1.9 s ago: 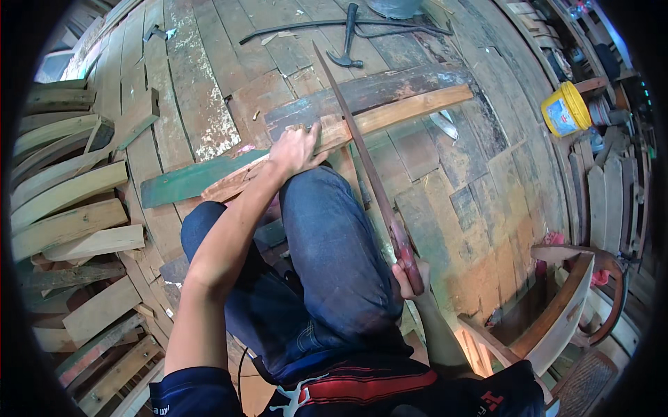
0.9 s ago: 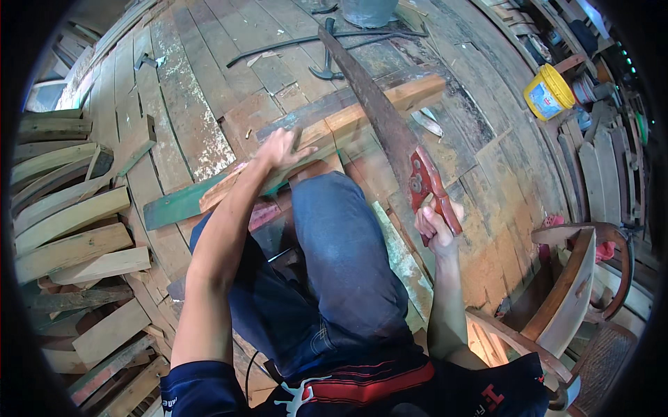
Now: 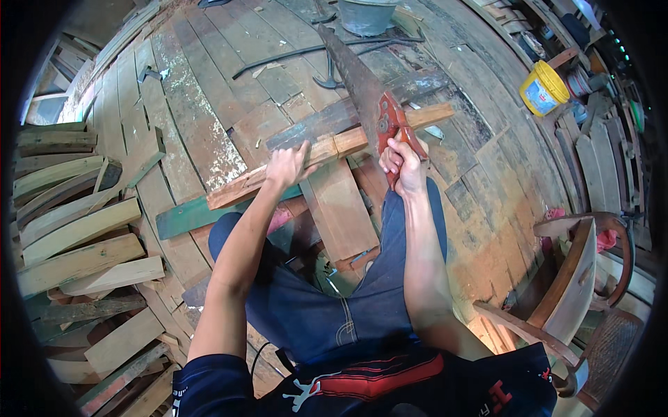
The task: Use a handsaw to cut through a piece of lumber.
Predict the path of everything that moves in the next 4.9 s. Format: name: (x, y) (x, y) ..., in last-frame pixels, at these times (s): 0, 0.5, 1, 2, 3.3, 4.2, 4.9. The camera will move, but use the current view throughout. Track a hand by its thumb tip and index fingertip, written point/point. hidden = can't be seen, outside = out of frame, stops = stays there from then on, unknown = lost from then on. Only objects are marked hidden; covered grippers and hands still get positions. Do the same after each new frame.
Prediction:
handsaw with red handle: (369, 96) (374, 96) (375, 98) (374, 102) (339, 129) (345, 134) (348, 132)
long lumber piece with one green side: (332, 147) (339, 165) (338, 163) (328, 139) (324, 144) (326, 145) (332, 142)
left hand: (315, 168)/(307, 143) (315, 185)/(316, 161) (315, 184)/(315, 155) (328, 154)/(300, 140) (330, 157)/(311, 137) (328, 159)/(315, 138) (332, 157)/(322, 136)
right hand: (393, 139)/(400, 151) (396, 132)/(405, 143) (394, 135)/(401, 145) (396, 141)/(404, 151) (352, 188)/(356, 188) (365, 188)/(368, 194) (364, 189)/(366, 193)

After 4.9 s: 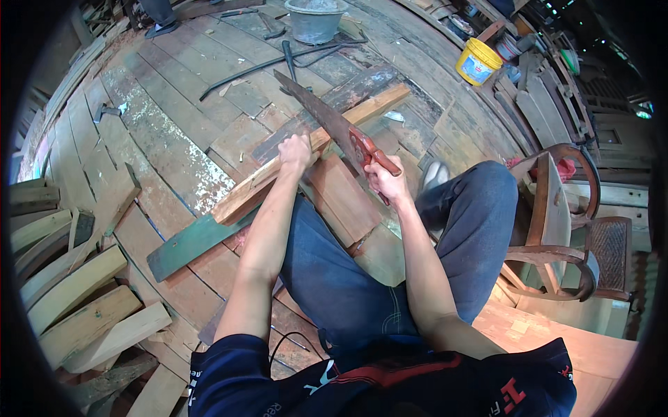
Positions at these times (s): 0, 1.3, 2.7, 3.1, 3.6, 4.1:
handsaw with red handle: (336, 125) (331, 139) (325, 139) stops
right hand: (368, 167)/(370, 170) (369, 198)/(374, 191) (467, 233)/(476, 239) (472, 226)/(480, 228) (497, 208)/(502, 201) (449, 156)/(445, 151)

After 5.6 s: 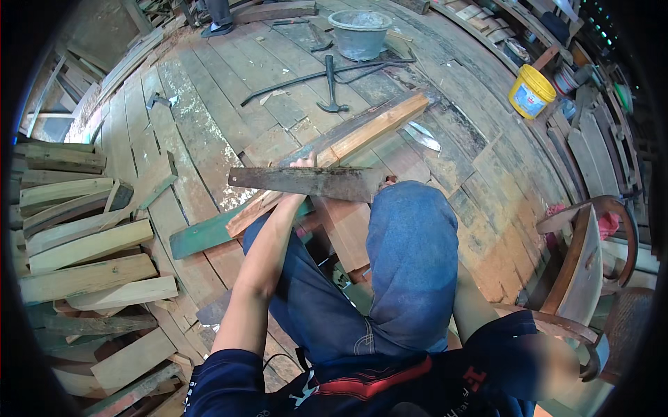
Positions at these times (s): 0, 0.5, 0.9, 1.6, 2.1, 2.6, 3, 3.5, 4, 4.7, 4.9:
handsaw with red handle: (329, 183) (328, 184) (333, 178) (334, 149) (335, 143) (344, 150) (348, 154) (352, 152) (351, 159) (346, 150) (361, 169)
left hand: (315, 168)/(310, 153) (316, 169)/(308, 159) (319, 172)/(310, 155) (328, 173)/(310, 153) (330, 174)/(312, 153) (331, 172)/(313, 151) (332, 176)/(314, 151) (329, 181)/(315, 158) (334, 182)/(319, 157) stops
right hand: (442, 231)/(437, 220) (433, 210)/(427, 198) (429, 202)/(421, 188) (423, 206)/(413, 190) (416, 209)/(405, 192) (405, 209)/(392, 191) (384, 201)/(388, 205) (381, 196)/(383, 202) (387, 202)/(388, 204) (369, 174)/(370, 180) (390, 197)/(392, 201)

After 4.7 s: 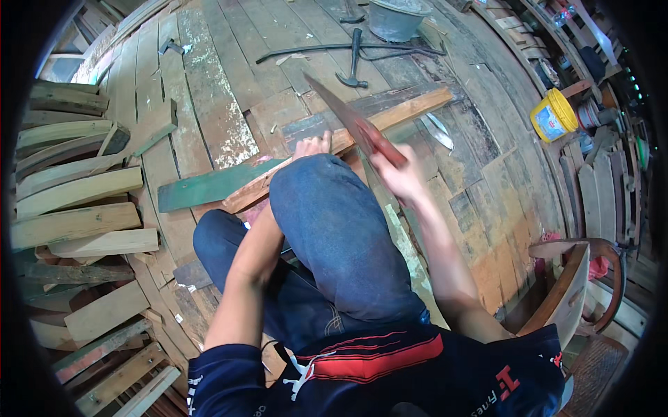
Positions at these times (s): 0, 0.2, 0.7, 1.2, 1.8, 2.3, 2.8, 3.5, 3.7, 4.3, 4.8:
handsaw with red handle: (357, 127) (369, 150) (368, 143) (367, 138) (384, 162) (379, 162) (385, 173) (391, 191) (377, 176) (371, 149) (371, 152)
long lumber piece with one green side: (339, 142) (336, 143) (339, 144) (343, 139) (351, 164) (354, 165) (359, 176) (355, 164) (348, 162) (356, 166) (354, 167)
left hand: (335, 159)/(324, 131) (335, 163)/(324, 134) (335, 163)/(323, 139) (337, 161)/(329, 147) (304, 185)/(301, 171) (303, 190)/(302, 178) (290, 191)/(289, 186) (294, 198)/(293, 197) (289, 194)/(288, 193) (292, 198)/(289, 193) (291, 200)/(288, 193)
right hand: (377, 158)/(377, 164) (396, 187)/(396, 192) (392, 179)/(394, 185) (396, 179)/(394, 181) (414, 200)/(412, 205) (407, 208)/(408, 214) (407, 229)/(410, 237) (420, 258)/(421, 237) (404, 235)/(404, 215) (396, 211)/(398, 208) (399, 219)/(395, 215)

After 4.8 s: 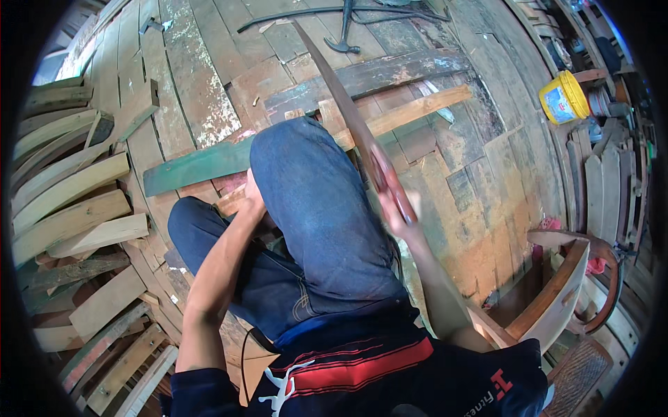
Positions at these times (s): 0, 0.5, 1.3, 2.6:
handsaw with red handle: (359, 127) (352, 125) (372, 156) (419, 216)
right hand: (388, 204)/(384, 198) (381, 194)/(385, 192) (399, 225)/(400, 207) (486, 305)/(465, 307)

